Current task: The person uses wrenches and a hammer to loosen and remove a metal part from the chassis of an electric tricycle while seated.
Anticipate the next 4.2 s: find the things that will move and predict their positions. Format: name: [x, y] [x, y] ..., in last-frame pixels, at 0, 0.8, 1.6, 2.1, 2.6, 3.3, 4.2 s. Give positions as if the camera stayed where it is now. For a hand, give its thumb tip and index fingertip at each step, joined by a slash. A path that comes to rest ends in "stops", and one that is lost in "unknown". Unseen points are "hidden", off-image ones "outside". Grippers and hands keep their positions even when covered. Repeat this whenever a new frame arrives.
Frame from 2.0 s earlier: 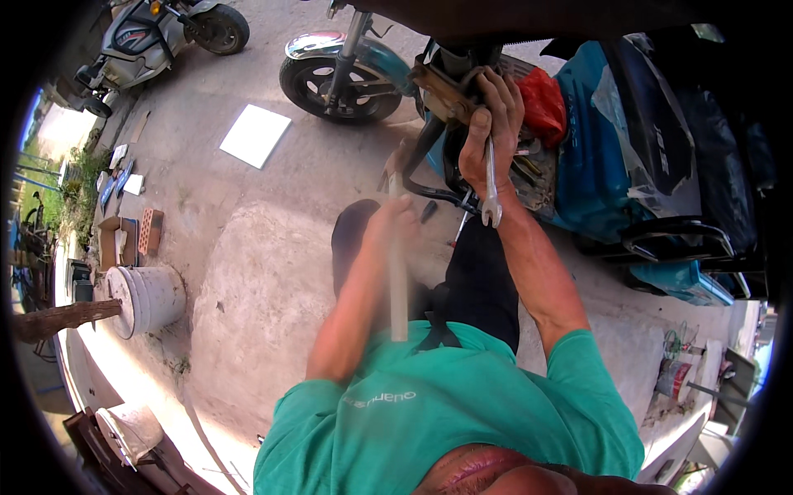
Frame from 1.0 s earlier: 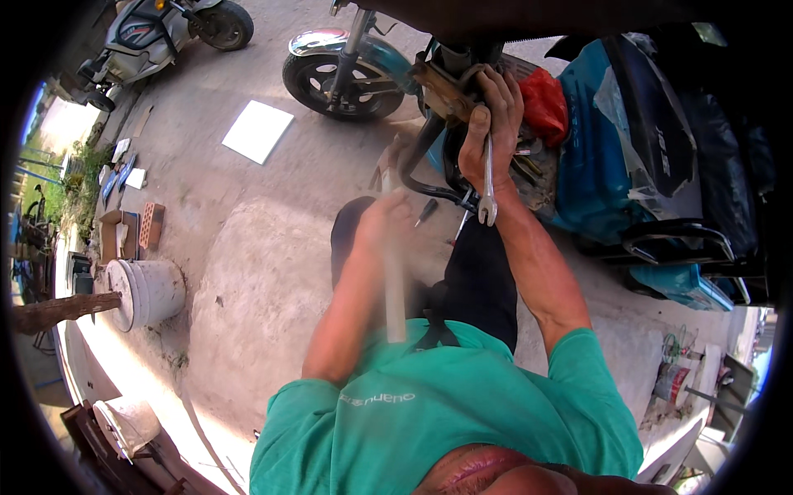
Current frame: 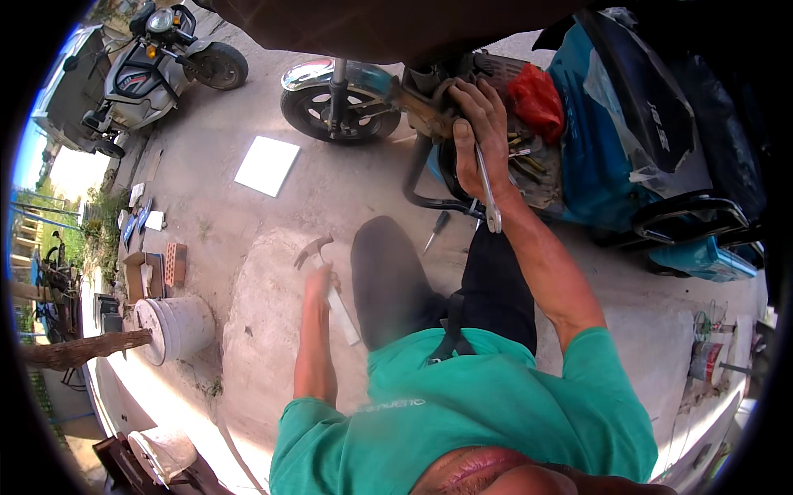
claw hammer with wooden handle: [327, 285] hidden hidden [337, 333] stops
large silver open-end wrench: [486, 186] [422, 260] [393, 161] [428, 153] [428, 149] [367, 101] [404, 147]
left hand: [331, 263]/[330, 268] [367, 257]/[369, 247] [383, 156]/[408, 171] [408, 138]/[436, 147] [410, 132]/[438, 147] [368, 106]/[366, 101] [391, 144]/[417, 163]
right hand: [461, 119]/[457, 92] [417, 261]/[431, 279] [454, 30]/[470, 13] [439, 31]/[450, 6] [449, 37]/[455, 17] unknown

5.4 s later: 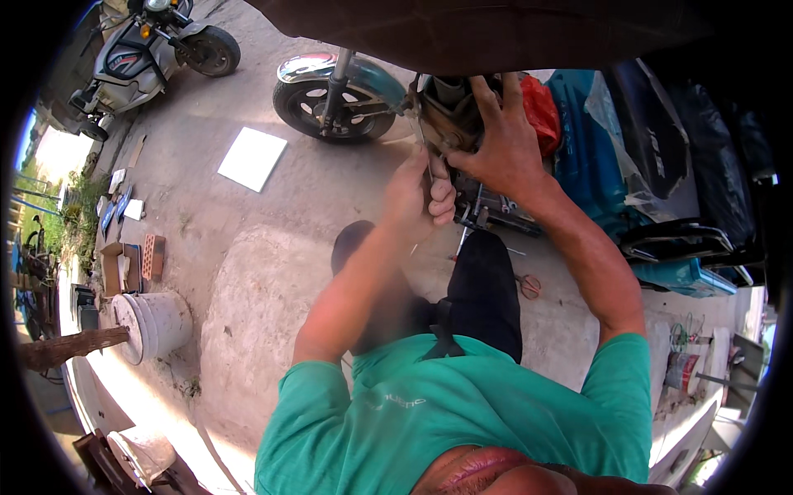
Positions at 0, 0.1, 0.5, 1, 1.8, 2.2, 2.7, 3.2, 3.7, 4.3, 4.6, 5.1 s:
large silver open-end wrench: [426, 151] [418, 152] [370, 90] [382, 151] [433, 154] [431, 148] [374, 94] [385, 153] [426, 147] [354, 100] [387, 154] [422, 142]
left hand: [415, 143]/[437, 169] [412, 144]/[430, 171] [365, 90]/[362, 81] [379, 151]/[384, 173] [423, 151]/[447, 167] [421, 144]/[443, 159] [365, 97]/[359, 92] [380, 156]/[390, 181] [424, 148]/[442, 174] [347, 99]/[337, 92] [383, 154]/[389, 180] [417, 147]/[424, 172]

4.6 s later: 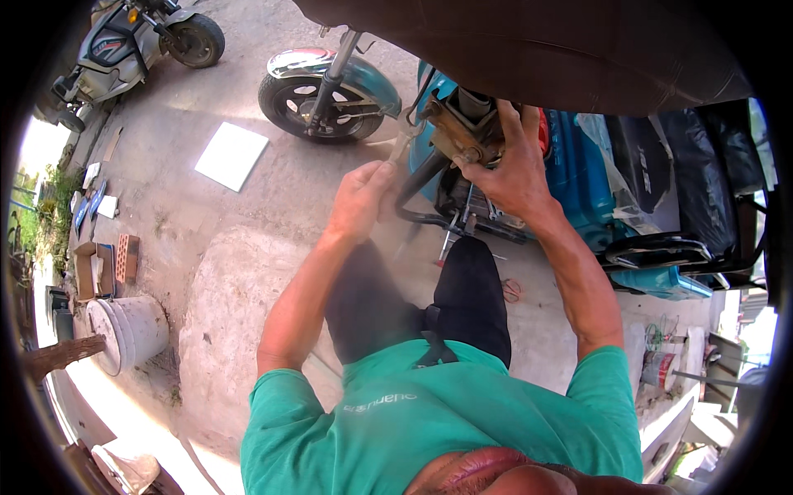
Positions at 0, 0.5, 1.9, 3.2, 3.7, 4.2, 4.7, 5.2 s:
large silver open-end wrench: [393, 161] [428, 150] [413, 139] [450, 159] [399, 83] [401, 159] [427, 151] [359, 100]
left hand: [389, 161]/[392, 188] [423, 155]/[427, 181] [415, 148]/[407, 162] [448, 164]/[463, 188] [382, 83]/[365, 77] [398, 166]/[400, 191] [428, 160]/[430, 182] [351, 100]/[345, 100]

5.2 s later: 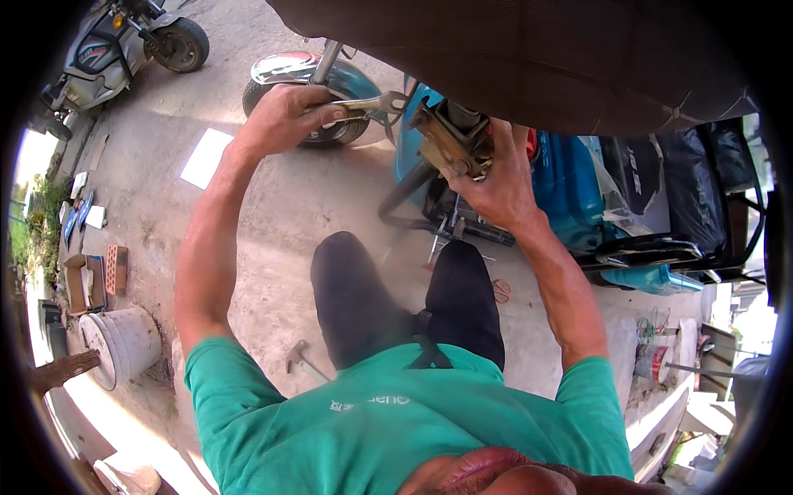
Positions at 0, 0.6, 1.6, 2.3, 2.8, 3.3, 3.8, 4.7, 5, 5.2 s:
large silver open-end wrench: [348, 108] [422, 177] [380, 100] [421, 164] [403, 148] [327, 137] [411, 251] [509, 196] [519, 185] [516, 167]
left hand: [340, 109]/[333, 108] [420, 184]/[433, 207] [369, 101]/[356, 97] [416, 173]/[433, 200] [406, 155]/[401, 177] [326, 150]/[323, 165] [412, 277]/[410, 250] [417, 291]/[416, 282] stops
right hand: [456, 168]/[486, 94] [457, 169]/[494, 95] [459, 167]/[488, 93] [457, 168]/[490, 99] [459, 171]/[488, 97] [451, 168]/[487, 96] [433, 273]/[438, 240] [531, 206]/[526, 196] [545, 186]/[542, 181] [548, 165]/[546, 166]

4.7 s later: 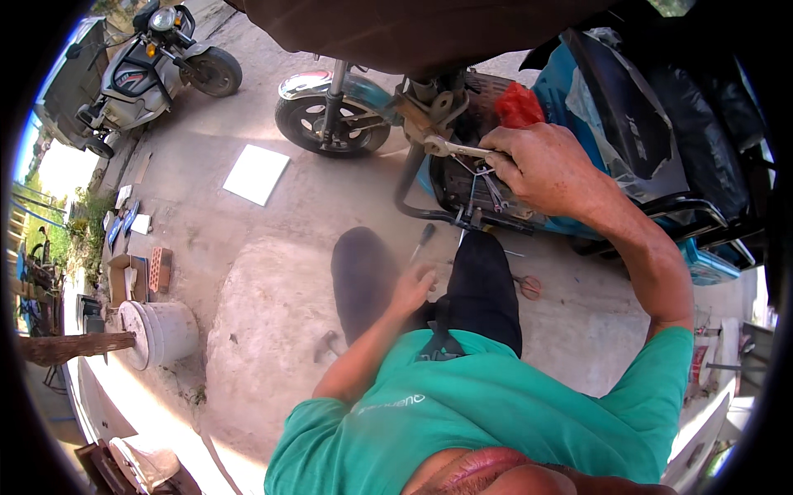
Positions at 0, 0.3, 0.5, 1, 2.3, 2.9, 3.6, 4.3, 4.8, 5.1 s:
large silver open-end wrench: [476, 152] [476, 137] [471, 123] [467, 136] [394, 126] [419, 180] [418, 179] [396, 106] [438, 183] [425, 187]
left hand: [432, 275]/[433, 269] [433, 273]/[433, 268] [433, 274]/[433, 269] [433, 274]/[433, 270] [383, 100]/[402, 121] [443, 231]/[441, 214] [406, 219]/[427, 222] [335, 61]/[348, 68] [461, 234]/[462, 225] [442, 230]/[432, 215]
right hand: [496, 157]/[495, 153] [497, 132]/[499, 132] [496, 114]/[500, 118] [485, 138]/[493, 132] [453, 265]/[449, 266] [443, 207]/[437, 199] [428, 203]/[425, 199] [442, 260]/[440, 258] [458, 247]/[452, 245] [482, 166]/[477, 154]

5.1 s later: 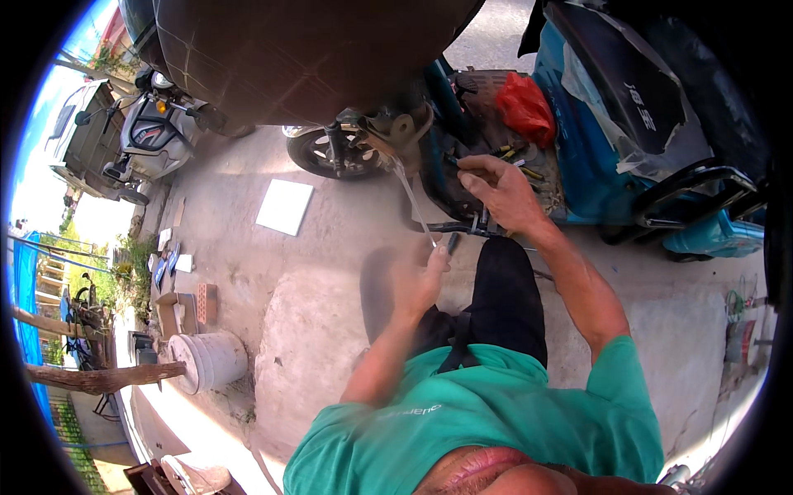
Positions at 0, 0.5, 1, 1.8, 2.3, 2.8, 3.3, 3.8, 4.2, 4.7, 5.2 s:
large silver open-end wrench: [416, 208] [363, 173] [358, 157] [440, 206] [378, 163] [347, 146] [411, 197] [405, 195] [422, 205] [361, 154] [343, 159]
left hand: [438, 248]/[429, 233] [344, 189]/[336, 177] [347, 164]/[332, 138] [467, 242]/[463, 230] [350, 174]/[342, 163] [309, 142]/[311, 127] [424, 241]/[428, 234] [411, 225]/[407, 206] [460, 234]/[465, 241] [331, 149]/[328, 139] [332, 154]/[325, 145]
right hand: [464, 177]/[462, 164] [385, 64]/[394, 38] [378, 75]/[394, 41] [400, 71]/[400, 54] [404, 76]/[401, 54] [390, 77]/[399, 47] [384, 71]/[408, 41] [380, 65]/[408, 37] [374, 65]/[389, 34] [387, 80]/[398, 52] [382, 70]/[401, 38]

